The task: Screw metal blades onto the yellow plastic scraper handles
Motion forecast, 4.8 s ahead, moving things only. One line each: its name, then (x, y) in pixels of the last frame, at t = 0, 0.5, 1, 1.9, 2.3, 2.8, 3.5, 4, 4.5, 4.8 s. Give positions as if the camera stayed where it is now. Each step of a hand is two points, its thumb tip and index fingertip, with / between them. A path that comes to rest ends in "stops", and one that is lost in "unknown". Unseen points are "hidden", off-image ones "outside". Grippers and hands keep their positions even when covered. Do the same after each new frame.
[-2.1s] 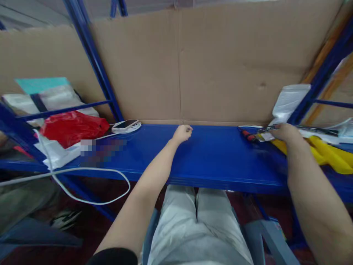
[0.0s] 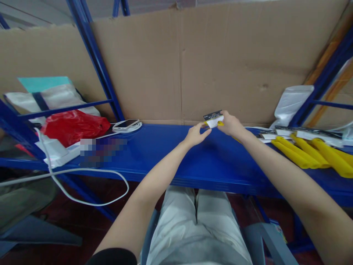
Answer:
yellow plastic scraper handle: (222, 127) (221, 145) (210, 139) (186, 137) (187, 138) (190, 139) (191, 141) (189, 143) stops
black and white packaging card: (214, 119) (207, 124) (203, 125) (225, 130) (223, 129) (230, 129) stops
red and black screwdriver: (248, 136) (248, 136) (248, 136) (248, 136) (248, 136) (248, 136) (248, 136) (248, 136) (252, 128) (255, 124)
left hand: (210, 130)/(208, 125) (209, 131)/(212, 128) (197, 120)/(203, 123) (184, 129)/(183, 124) (185, 129)/(184, 124) (189, 130)/(189, 125) (193, 132)/(188, 126) (193, 130)/(196, 131) stops
right hand: (219, 126)/(219, 114) (209, 134)/(210, 124) (210, 128)/(211, 131) (230, 131)/(233, 125) (224, 134)/(221, 130) (214, 131)/(217, 130) (226, 129)/(227, 125) (244, 136)/(249, 135) (251, 129)/(255, 132) (257, 118)/(261, 120)

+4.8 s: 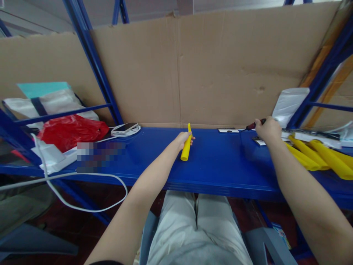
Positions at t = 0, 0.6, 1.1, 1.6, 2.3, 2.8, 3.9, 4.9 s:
yellow plastic scraper handle: (187, 145) (187, 144) (187, 144) (188, 144) (192, 135) (192, 142) stops
red and black screwdriver: (253, 126) (228, 122) (224, 125) (224, 126) (222, 126) (222, 126) (224, 126) (227, 125)
left hand: (191, 132)/(194, 133) (191, 131)/(196, 131) (192, 130)/(196, 131) (192, 130)/(196, 131) (192, 121)/(197, 122) (194, 129)/(197, 131) (195, 128)/(197, 130) (197, 128)/(199, 130)
right hand: (255, 120)/(259, 122) (238, 111)/(238, 119) (232, 114)/(236, 122) (231, 116)/(234, 121) unknown

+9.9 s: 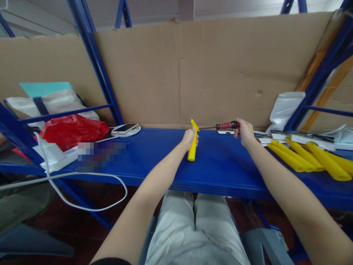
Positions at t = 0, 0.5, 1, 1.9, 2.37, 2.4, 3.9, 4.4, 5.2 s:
yellow plastic scraper handle: (194, 143) (193, 143) (193, 143) (193, 143) (193, 143) (193, 143) (201, 146) (202, 146) (195, 144)
red and black screwdriver: (226, 126) (225, 126) (225, 124) (226, 125) (230, 126) (229, 127) (206, 143) stops
left hand: (194, 128)/(197, 130) (193, 128)/(196, 130) (193, 128)/(198, 130) (193, 127)/(197, 130) (194, 128)/(198, 130) (194, 128)/(199, 129) (207, 132)/(211, 135) (208, 132)/(211, 135) (198, 129)/(203, 132)
right hand: (235, 118)/(237, 122) (233, 119)/(236, 122) (234, 117)/(236, 121) (234, 117)/(237, 122) (239, 120)/(241, 122) (238, 121)/(240, 122) (210, 134)/(214, 134) (211, 134)/(214, 135) (233, 135)/(230, 137)

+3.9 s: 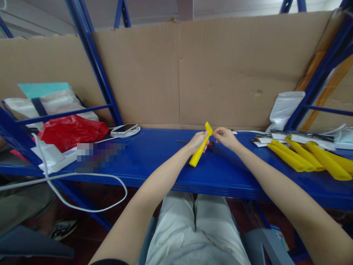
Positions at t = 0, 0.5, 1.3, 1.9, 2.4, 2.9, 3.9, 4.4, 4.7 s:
left hand: (207, 132)/(211, 135) (208, 132)/(211, 135) (198, 129)/(203, 133) (202, 131)/(207, 134) (204, 130)/(209, 133) (199, 130)/(206, 130) (197, 131)/(204, 131) stops
right hand: (210, 134)/(214, 134) (210, 134)/(214, 135) (232, 135)/(230, 137) (235, 136)/(235, 135) (223, 121)/(216, 126) (213, 123)/(204, 125) (241, 131)/(237, 130) (235, 139)/(229, 138) (239, 132)/(234, 131)

